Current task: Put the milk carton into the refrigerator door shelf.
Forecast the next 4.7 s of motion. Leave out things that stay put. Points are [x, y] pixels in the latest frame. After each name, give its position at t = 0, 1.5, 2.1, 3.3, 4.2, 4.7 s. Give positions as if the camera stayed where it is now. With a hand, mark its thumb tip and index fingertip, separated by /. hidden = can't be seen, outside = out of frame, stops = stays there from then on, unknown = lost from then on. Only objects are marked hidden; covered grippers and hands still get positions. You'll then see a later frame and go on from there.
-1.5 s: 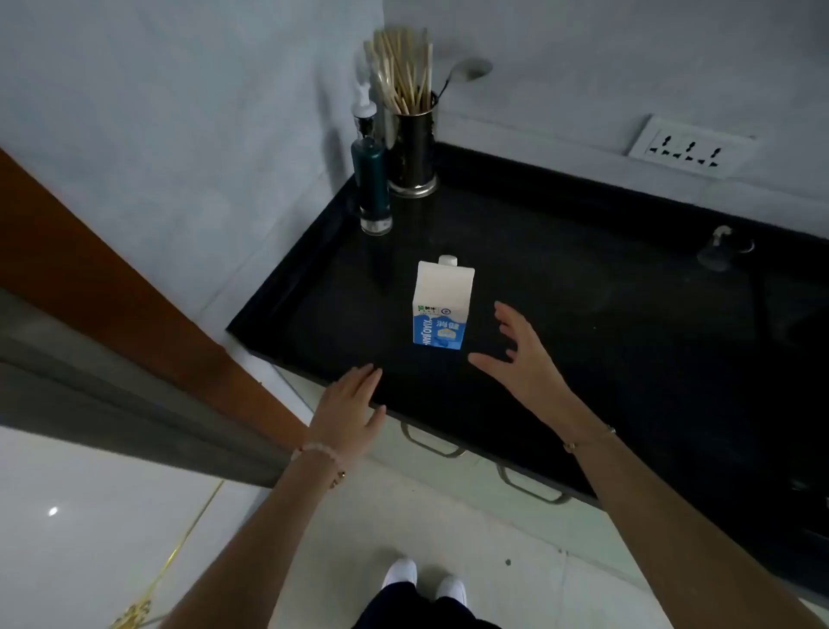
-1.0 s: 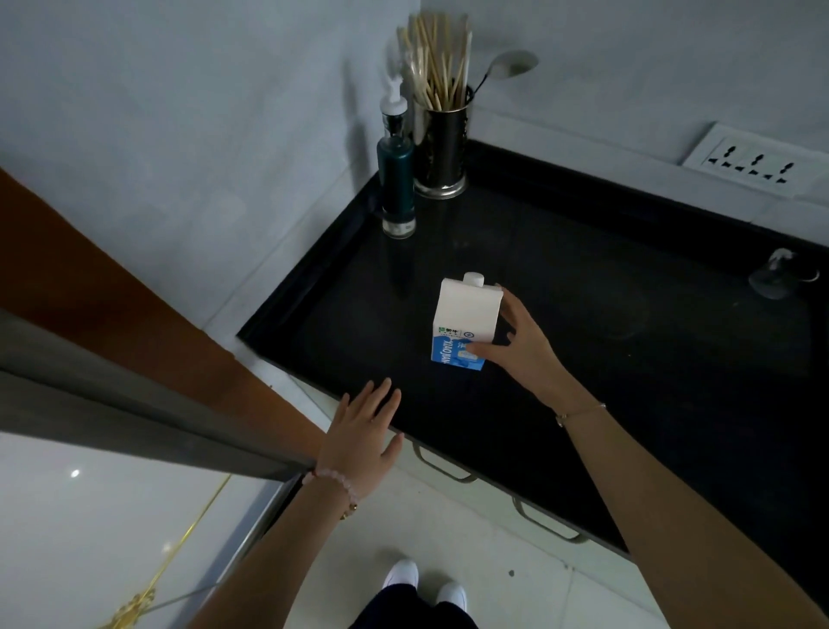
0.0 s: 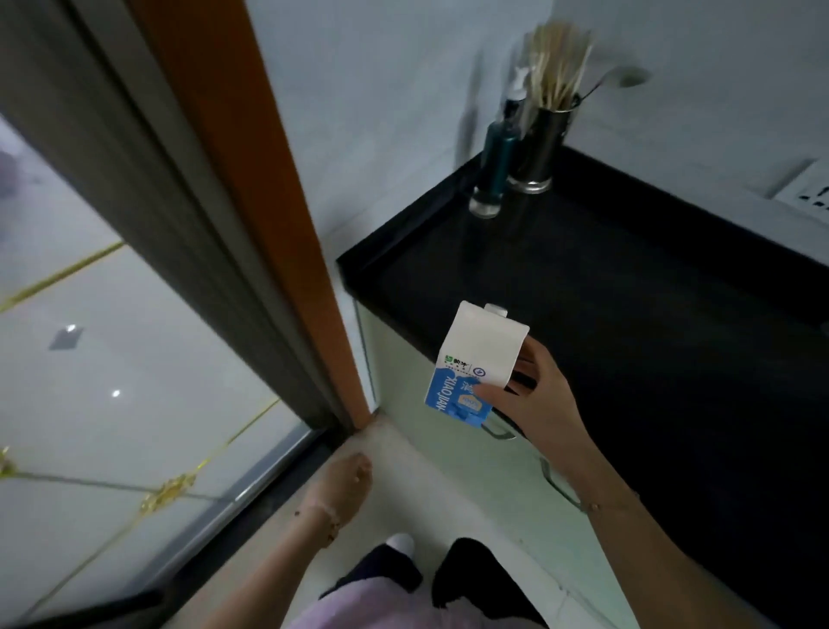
left hand: [366, 468]/[373, 470] outside outside unknown

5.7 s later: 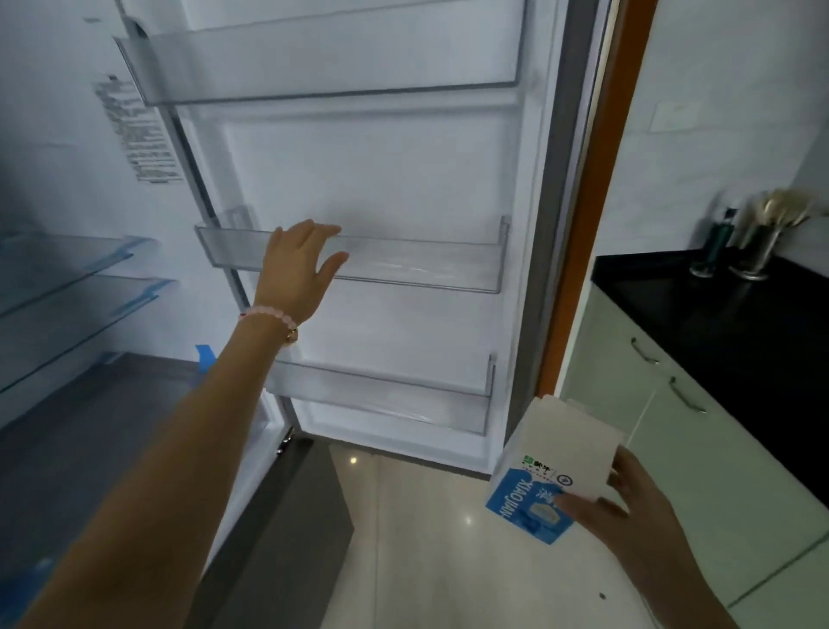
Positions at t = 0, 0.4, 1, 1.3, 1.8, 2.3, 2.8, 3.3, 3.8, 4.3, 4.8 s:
blue and white milk carton: [551, 469] [433, 370] [379, 222] [376, 136] [375, 157] [382, 174] [390, 175] [390, 189] stops
dark gray upper refrigerator door: [376, 214] [377, 205] [376, 193] [379, 191] [380, 189] [381, 189] [385, 188] [382, 189] [379, 184] [395, 212] [410, 237]
left hand: [342, 252]/[335, 231] [341, 224]/[342, 222] [323, 224]/[323, 224] [321, 225]/[322, 225] [323, 225]/[322, 226] [322, 224]/[322, 223] [322, 225]/[322, 223] [321, 226]/[319, 224] [313, 220]/[305, 229] [372, 319]/[352, 295] [552, 442]/[501, 387]
right hand: [557, 502]/[576, 441] [447, 403]/[469, 362] [418, 259]/[436, 219] [411, 165]/[433, 126] [412, 189]/[418, 136] [406, 190]/[413, 177] [414, 193]/[417, 176] [475, 174]/[478, 153] [560, 181]/[579, 177] [552, 212]/[556, 195] [517, 308]/[490, 270]

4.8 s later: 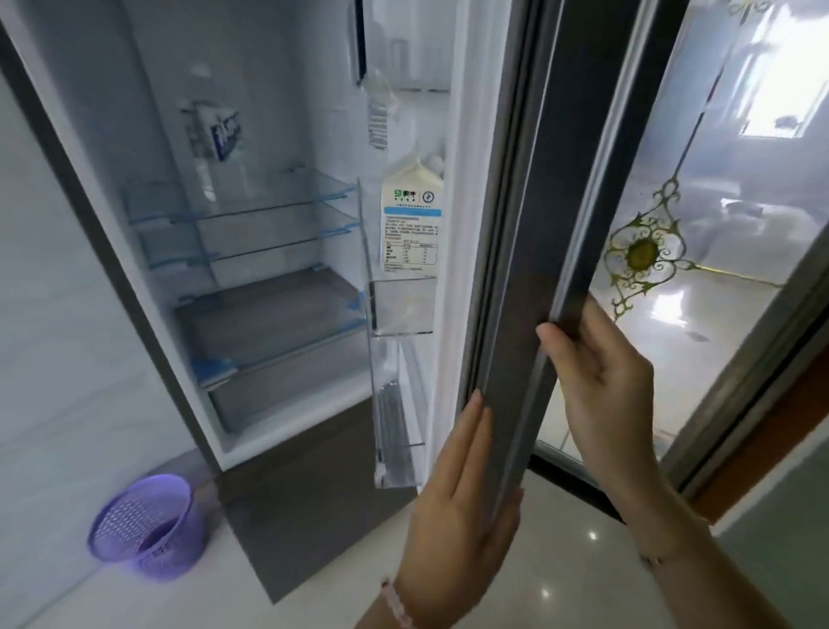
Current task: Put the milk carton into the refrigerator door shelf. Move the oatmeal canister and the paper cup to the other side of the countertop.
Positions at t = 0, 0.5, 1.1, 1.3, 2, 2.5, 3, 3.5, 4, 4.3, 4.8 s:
dark gray upper refrigerator door: [518, 240] [326, 218] [274, 205] [277, 205] [269, 318] [269, 318] [269, 318] [269, 318] hidden hidden hidden
left hand: [525, 487]/[493, 400] [279, 406]/[211, 358] [129, 323]/[113, 304] [127, 315]/[109, 296] [119, 325]/[105, 305] [245, 574]/[253, 582] outside [213, 615]/[204, 628] outside outside unknown
right hand: [538, 330]/[544, 288] [261, 329]/[268, 271] [168, 278]/[155, 225] [164, 276]/[151, 219] [177, 282]/[167, 249] [349, 593]/[340, 604] outside outside outside outside unknown

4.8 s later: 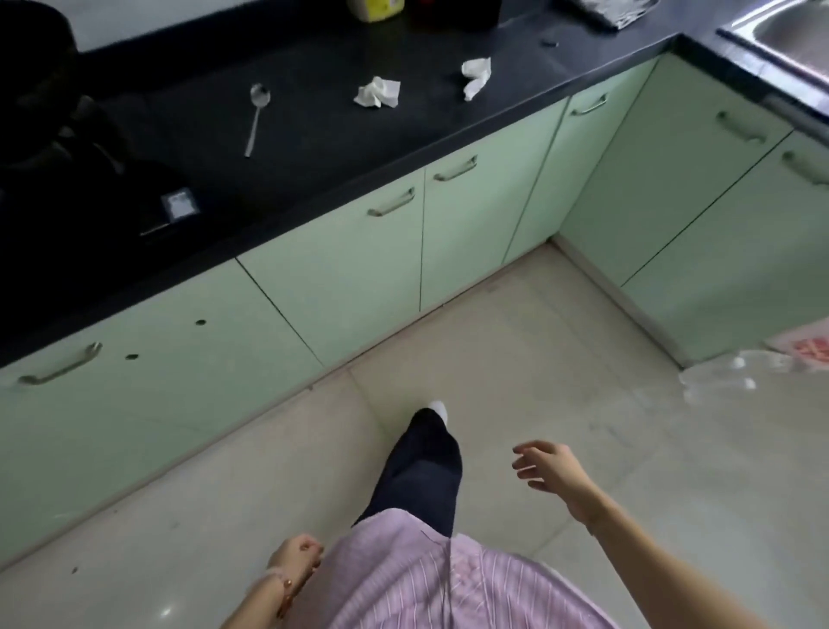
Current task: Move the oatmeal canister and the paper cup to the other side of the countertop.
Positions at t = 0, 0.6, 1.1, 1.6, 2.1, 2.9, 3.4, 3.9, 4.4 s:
oatmeal canister with gold lid and yellow label: [376, 8] [376, 8] [376, 8] [376, 8] [376, 8] [376, 8] [367, 2] [375, 14] [359, 16]
left hand: [317, 553]/[323, 560] [415, 241]/[427, 238] [417, 86]/[425, 82] [353, 76]/[338, 71] [351, 79]/[339, 74] [350, 89]/[343, 84] outside outside outside
right hand: [529, 456]/[513, 456] [565, 315]/[554, 318] [513, 71]/[504, 65] [465, 9]/[454, 4] outside outside outside outside outside

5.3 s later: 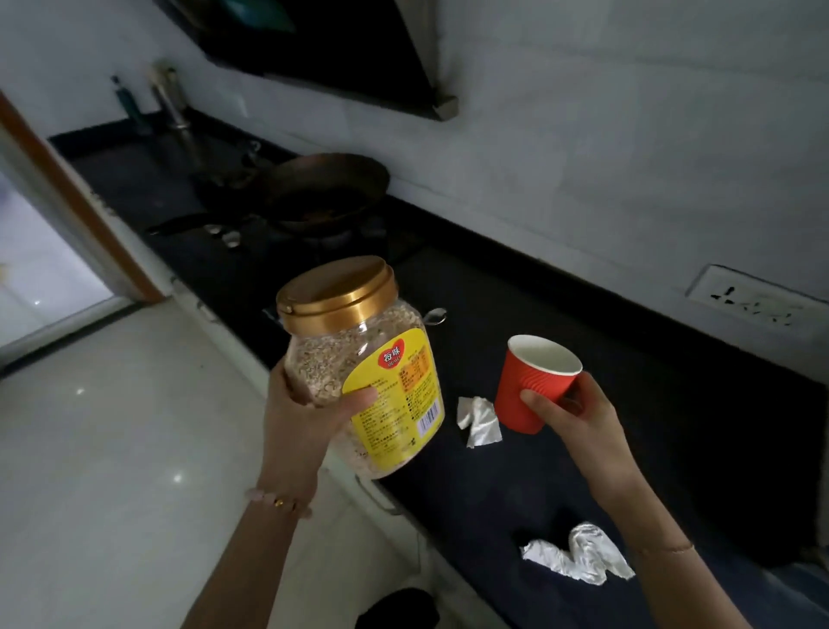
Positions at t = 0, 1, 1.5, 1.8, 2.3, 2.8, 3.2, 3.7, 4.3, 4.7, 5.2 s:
oatmeal canister with gold lid and yellow label: [364, 370] outside outside outside outside outside [5, 92] [103, 87] [154, 95] [173, 100] [181, 101]
red paper cup: [535, 384] [41, 406] outside outside outside [29, 147] [79, 109] [129, 100] [164, 108] [179, 110] [192, 110]
left hand: [380, 401]/[326, 350] outside outside outside outside outside [9, 101]/[5, 97] [95, 91]/[113, 89] [146, 101]/[166, 97] [163, 111]/[183, 102] [170, 115]/[189, 104]
right hand: [524, 394]/[541, 364] [37, 422]/[60, 382] outside outside outside/[7, 183] [34, 156]/[57, 152] [86, 120]/[107, 116] [142, 116]/[162, 116] [175, 126]/[194, 126] [188, 130]/[208, 128] [203, 131]/[220, 127]

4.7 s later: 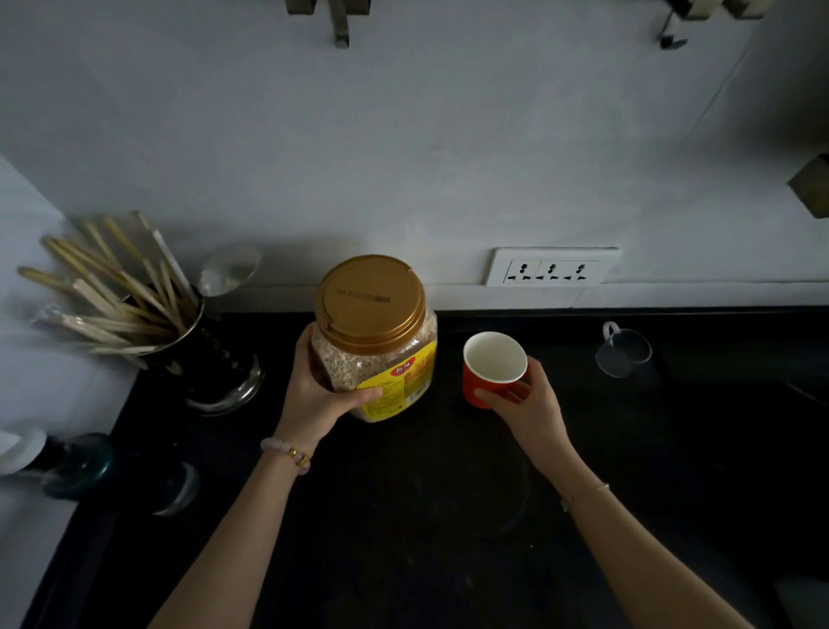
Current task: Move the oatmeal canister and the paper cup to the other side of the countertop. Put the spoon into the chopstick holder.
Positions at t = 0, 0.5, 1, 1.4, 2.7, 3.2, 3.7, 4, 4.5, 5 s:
oatmeal canister with gold lid and yellow label: [374, 341] [369, 324] [365, 323] [365, 328] [398, 476] hidden hidden hidden hidden hidden
red paper cup: [494, 370] [471, 336] [465, 329] [464, 333] [511, 471] hidden hidden hidden hidden hidden
left hand: [383, 396]/[336, 319] [363, 383]/[322, 307] [354, 378]/[321, 310] [350, 374]/[319, 312] outside outside outside outside outside outside
right hand: [477, 393]/[507, 353] [459, 362]/[484, 324] [455, 355]/[480, 319] [464, 363]/[491, 327] outside outside outside outside outside outside

